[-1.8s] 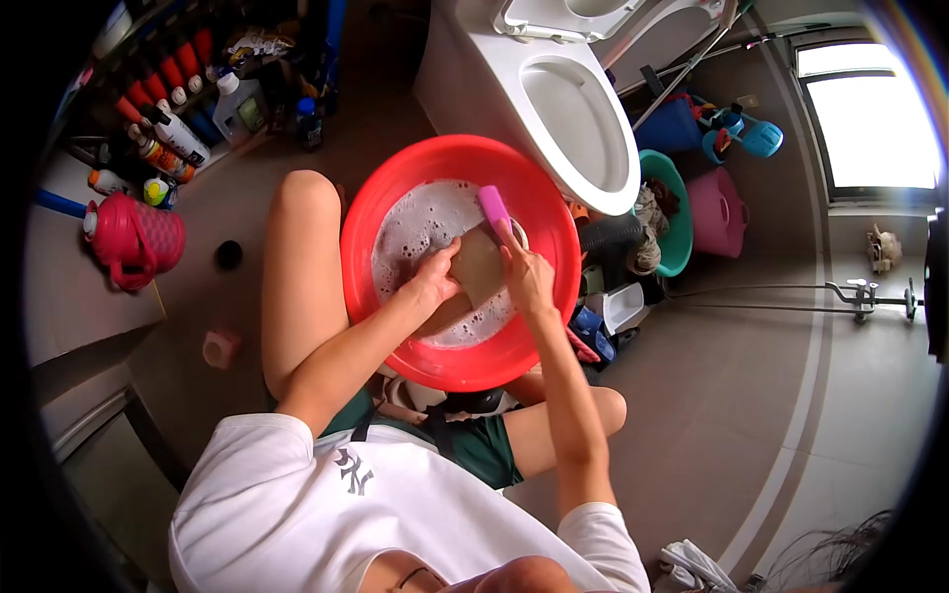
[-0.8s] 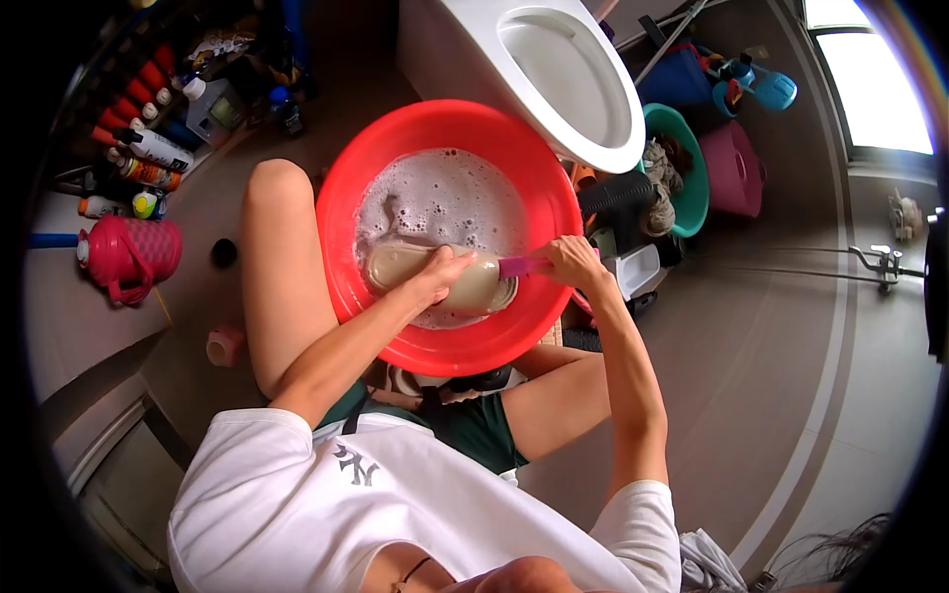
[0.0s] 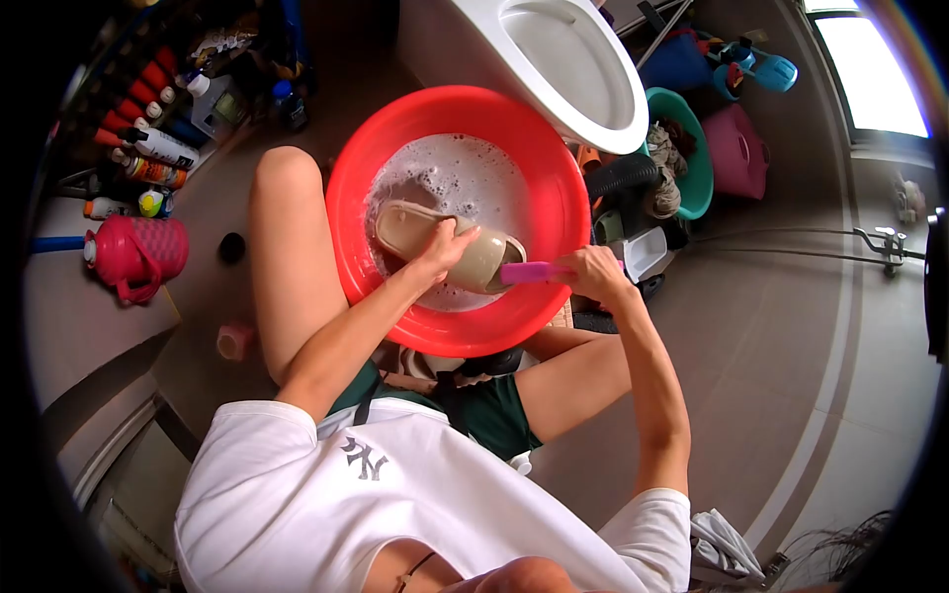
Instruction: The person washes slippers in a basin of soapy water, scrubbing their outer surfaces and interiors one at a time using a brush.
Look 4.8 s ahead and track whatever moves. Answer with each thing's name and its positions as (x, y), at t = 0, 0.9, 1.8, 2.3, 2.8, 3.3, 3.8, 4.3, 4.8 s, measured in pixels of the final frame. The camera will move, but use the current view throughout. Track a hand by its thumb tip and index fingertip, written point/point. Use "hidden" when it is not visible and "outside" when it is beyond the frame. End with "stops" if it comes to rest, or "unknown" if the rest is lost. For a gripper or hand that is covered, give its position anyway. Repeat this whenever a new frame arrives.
beige slipper: (452, 248) (448, 238) (470, 247) (454, 225) (447, 218) (444, 223) (449, 217) stops
pink scrub brush: (535, 271) (525, 246) (532, 265) (522, 247) (477, 239) (499, 178) (481, 242) (496, 177) (447, 210)
left hand: (477, 228)/(469, 234) (470, 213)/(468, 216) (490, 215)/(477, 227) (473, 261)/(465, 252) (453, 272)/(440, 194) (452, 269)/(439, 195) (454, 268)/(438, 193) (455, 269)/(441, 195) (457, 269)/(426, 194)
right hand: (557, 276)/(557, 271) (527, 251)/(537, 248) (534, 271)/(545, 270) (530, 270)/(533, 241) (488, 266)/(489, 242) (500, 209)/(505, 183) (483, 270)/(485, 247) (498, 188)/(498, 170) (465, 234)/(453, 209)

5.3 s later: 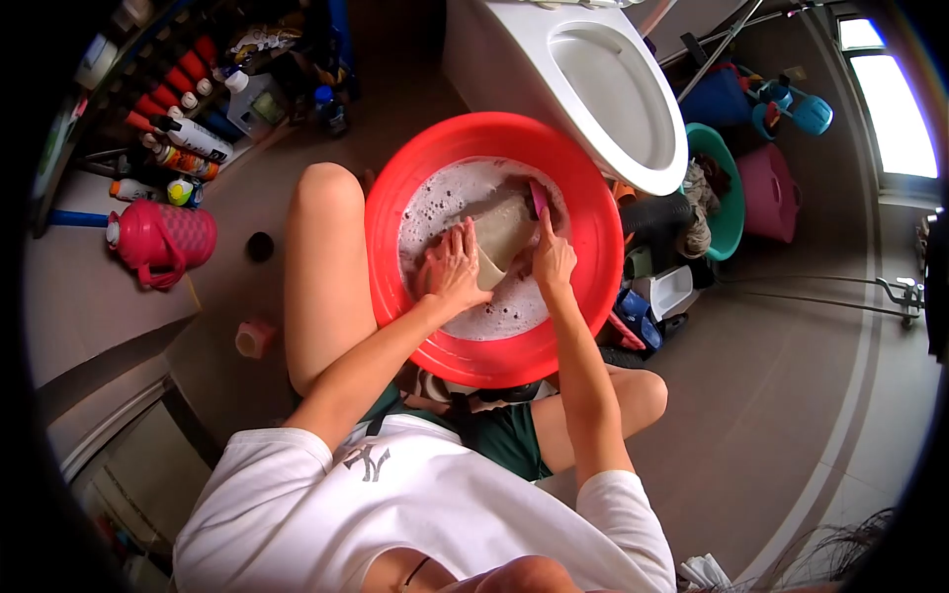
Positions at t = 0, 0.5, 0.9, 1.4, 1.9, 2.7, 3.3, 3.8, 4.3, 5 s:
beige slipper: (483, 245) (491, 260) (483, 262) (476, 262) (485, 261) (480, 268) (486, 265) (491, 263) (476, 266) (512, 272)
pink scrub brush: (541, 208) (528, 288) (537, 275) (506, 257) (518, 295) (506, 262) (515, 262) (561, 307) (541, 313) (575, 279)
left hand: (487, 294)/(466, 218) (461, 295)/(499, 223) (451, 274)/(510, 233) (454, 267)/(510, 230) (458, 271)/(509, 235) (459, 279)/(508, 236) (470, 279)/(517, 242) (474, 279)/(516, 241) (476, 286)/(504, 241) (515, 301)/(508, 228)
right hand: (545, 241)/(547, 207) (550, 313)/(540, 289) (558, 284)/(563, 281) (496, 259)/(503, 254) (530, 307)/(542, 306) (497, 263)/(502, 261) (502, 258)/(511, 261) (568, 317)/(587, 321) (546, 322)/(567, 329) (574, 300)/(569, 313)

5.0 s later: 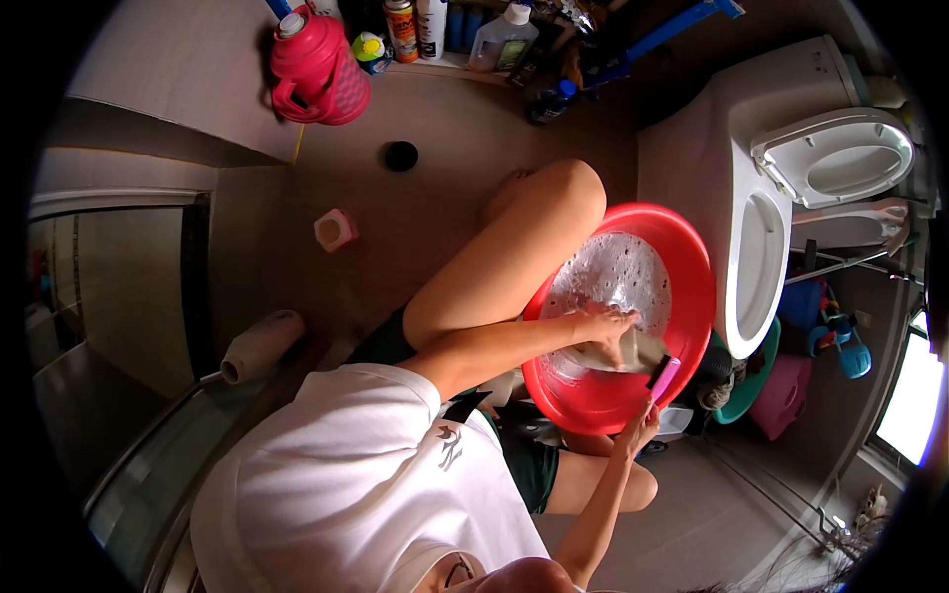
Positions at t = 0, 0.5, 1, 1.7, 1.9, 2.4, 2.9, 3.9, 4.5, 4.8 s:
beige slipper: (623, 348) (627, 365) (629, 358) (617, 348) (615, 343) (622, 329) (627, 324) (612, 338) stops
pink scrub brush: (661, 382) (661, 379) (649, 375) (635, 360) (634, 348) (620, 339) (641, 320) (604, 375) (649, 316) (658, 313)
left hand: (613, 371)/(639, 314) (649, 357)/(623, 344) (651, 338)/(632, 354) (616, 309)/(632, 341) (613, 314)/(629, 334) (595, 360)/(596, 367) (605, 346)/(605, 305) (591, 361)/(586, 319) stops
right hand: (653, 397)/(639, 403) (646, 396)/(656, 389) (637, 392)/(640, 388) (624, 382)/(637, 370) (623, 371)/(634, 354) (609, 380)/(622, 351) (633, 351)/(643, 323) (588, 404)/(606, 381) (634, 330)/(651, 313) (648, 318)/(659, 306)

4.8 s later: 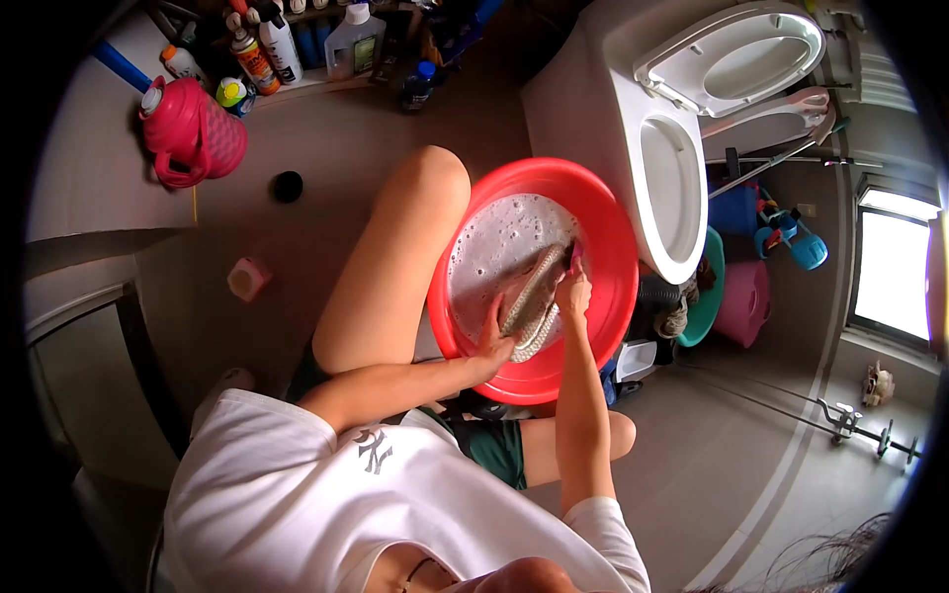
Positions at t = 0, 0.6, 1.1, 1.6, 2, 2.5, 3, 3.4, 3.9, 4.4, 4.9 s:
pink scrub brush: (575, 262) (535, 294) (578, 256) (547, 314) (546, 344) (581, 268) (568, 302) (535, 349) (557, 299) (542, 348) (569, 272)
right hand: (566, 271)/(575, 255) (535, 327)/(539, 297) (572, 274)/(581, 255) (536, 343)/(548, 318) (532, 378)/(550, 348) (568, 286)/(583, 263) (559, 316)/(573, 300) (522, 379)/(541, 349) (549, 312)/(562, 295) (534, 367)/(546, 346) (563, 281)/(575, 269)

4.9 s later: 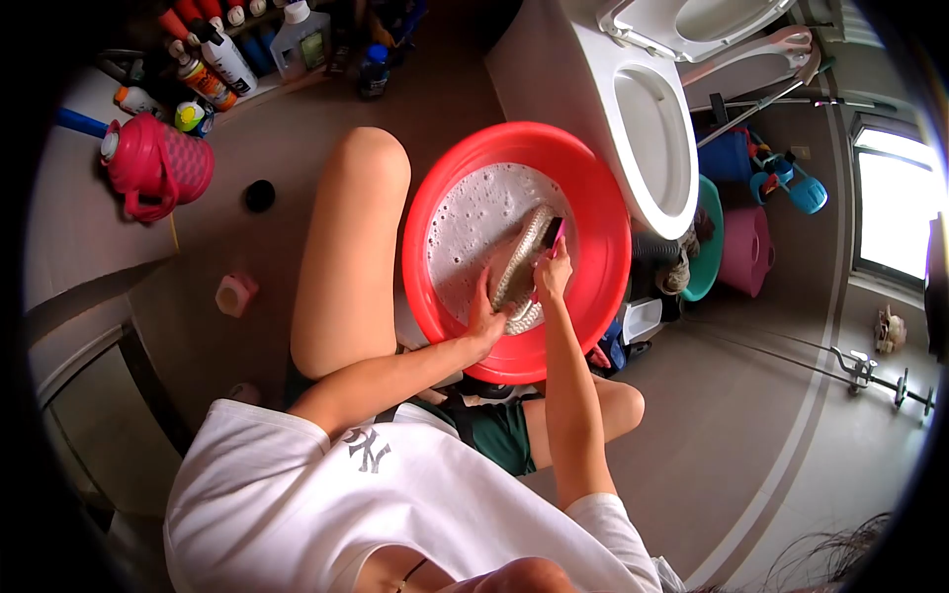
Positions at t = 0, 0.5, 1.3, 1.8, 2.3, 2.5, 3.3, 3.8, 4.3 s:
beige slipper: (523, 268) (525, 264) (530, 260) (524, 263) (533, 260) (533, 259) (517, 252) (531, 288) (508, 266)
pink scrub brush: (556, 239) (531, 269) (525, 284) (552, 217) (507, 289) (505, 317) (550, 213) (555, 244) (542, 270)
left hand: (512, 305)/(488, 266) (509, 289)/(488, 265) (508, 288)/(501, 268) (504, 289)/(512, 290) (490, 272)/(514, 281) (493, 278)/(515, 288) (513, 292)/(507, 282) (492, 252)/(494, 258) (501, 292)/(479, 277)
right hand: (550, 250)/(562, 235) (522, 301)/(536, 264) (514, 323)/(533, 283) (542, 240)/(554, 212) (504, 328)/(515, 289) (505, 359)/(515, 322) (551, 245)/(556, 208) (565, 275)/(574, 242) (529, 271)/(533, 262)

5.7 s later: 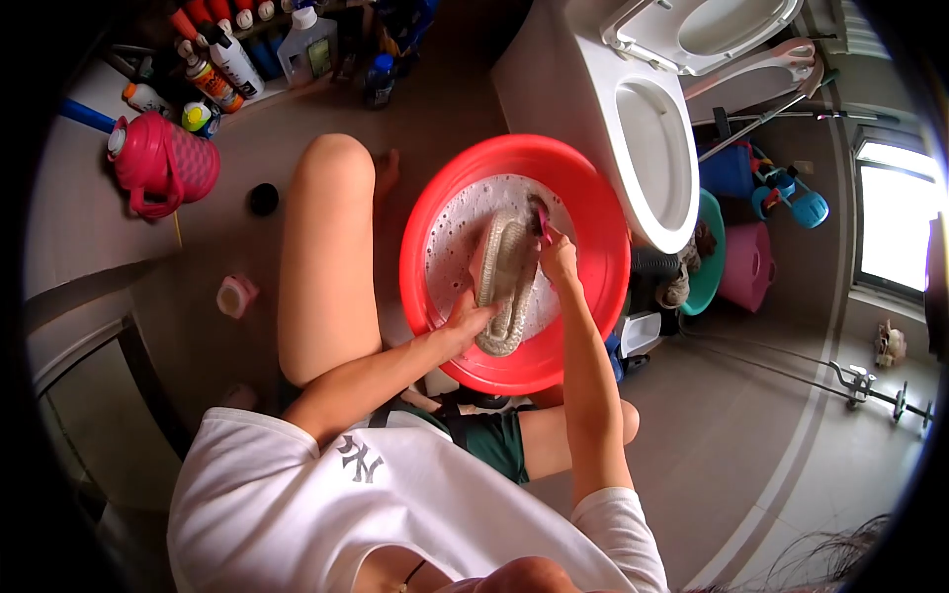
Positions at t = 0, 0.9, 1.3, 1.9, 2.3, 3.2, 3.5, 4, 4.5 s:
pink scrub brush: (543, 224) (520, 258) (537, 215) (488, 293) (518, 225) (524, 308) (508, 338) (512, 305) (554, 220)
left hand: (502, 303)/(495, 287) (502, 306)/(500, 295) (502, 305)/(501, 288) (499, 309)/(503, 291) (500, 310)/(486, 292) (500, 268)/(516, 270) (499, 259)/(515, 262) (505, 272)/(510, 272) (518, 286)/(519, 279)
right hand: (542, 236)/(546, 223) (517, 289)/(524, 255) (531, 226)/(539, 209) (499, 326)/(495, 291) (525, 246)/(520, 218) (519, 344)/(528, 312) (503, 380)/(515, 345) (509, 350)/(517, 311) (556, 236)/(561, 215)

